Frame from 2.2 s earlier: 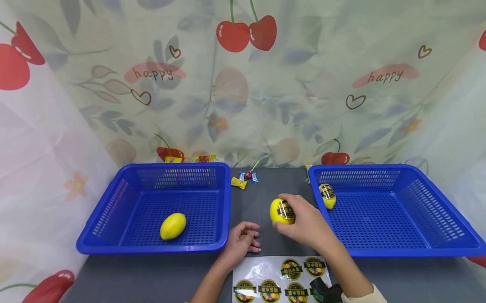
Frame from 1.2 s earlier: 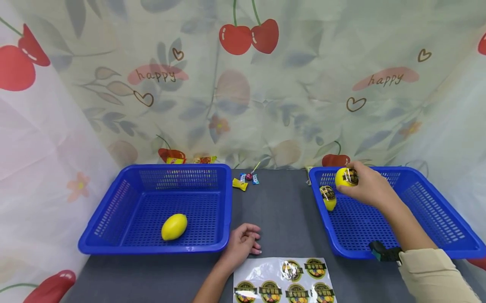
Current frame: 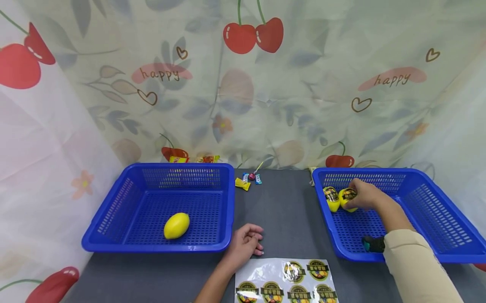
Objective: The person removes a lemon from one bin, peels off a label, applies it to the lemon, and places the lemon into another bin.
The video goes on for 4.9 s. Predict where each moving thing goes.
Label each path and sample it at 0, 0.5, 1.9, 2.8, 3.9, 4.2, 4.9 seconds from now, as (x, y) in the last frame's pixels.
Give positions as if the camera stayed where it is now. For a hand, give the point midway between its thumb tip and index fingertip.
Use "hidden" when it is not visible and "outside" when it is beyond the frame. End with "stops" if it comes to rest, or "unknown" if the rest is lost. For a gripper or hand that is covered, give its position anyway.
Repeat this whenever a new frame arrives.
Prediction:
yellow lemon: (177, 226) (177, 226) (177, 226) (179, 228) (181, 230) (189, 221) (229, 211)
left hand: (261, 230) (261, 231) (263, 244) (186, 220) (192, 225) (198, 215) (233, 207)
right hand: (343, 197) (345, 189) (307, 271) (306, 274) stops

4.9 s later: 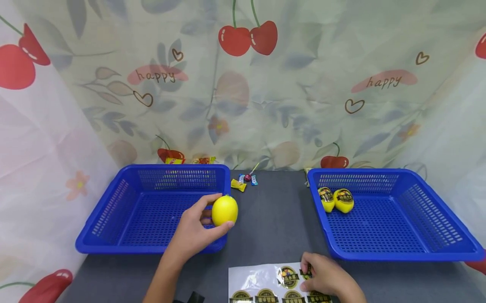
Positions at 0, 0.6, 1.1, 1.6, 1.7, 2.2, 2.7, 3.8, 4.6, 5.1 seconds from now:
yellow lemon: (225, 211) (269, 231) stops
round black and gold sticker: (288, 277) (288, 277) (288, 277) (288, 277) (288, 277) (288, 277) (286, 275) (287, 275) (284, 255) (270, 224)
left hand: (229, 207) (271, 224) (275, 224) (274, 223) (274, 223) (269, 225) (283, 271) (286, 273) (281, 247) (266, 216)
right hand: (301, 275) (301, 275) (301, 276) (301, 276) (301, 275) (301, 276) (301, 275) (301, 275) (300, 275) (289, 240)

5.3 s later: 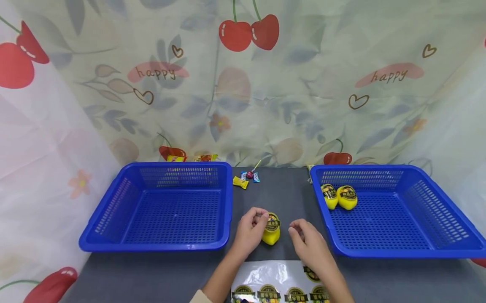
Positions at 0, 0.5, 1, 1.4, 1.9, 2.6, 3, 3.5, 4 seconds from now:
left hand: (268, 212) (265, 212) (264, 212) (263, 212) (259, 216) (261, 220) stops
right hand: (288, 224) (278, 217) (273, 216) (273, 217) (271, 218) (273, 217) (275, 217) (278, 220) (274, 211)

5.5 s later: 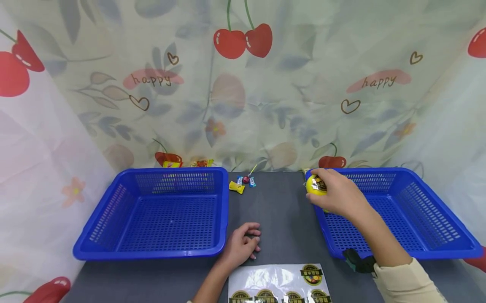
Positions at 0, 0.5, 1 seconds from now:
yellow lemon: (317, 186) (354, 177) (366, 193)
round black and gold sticker: (319, 183) (356, 173) (366, 187)
right hand: (307, 183) (344, 175) (356, 189)

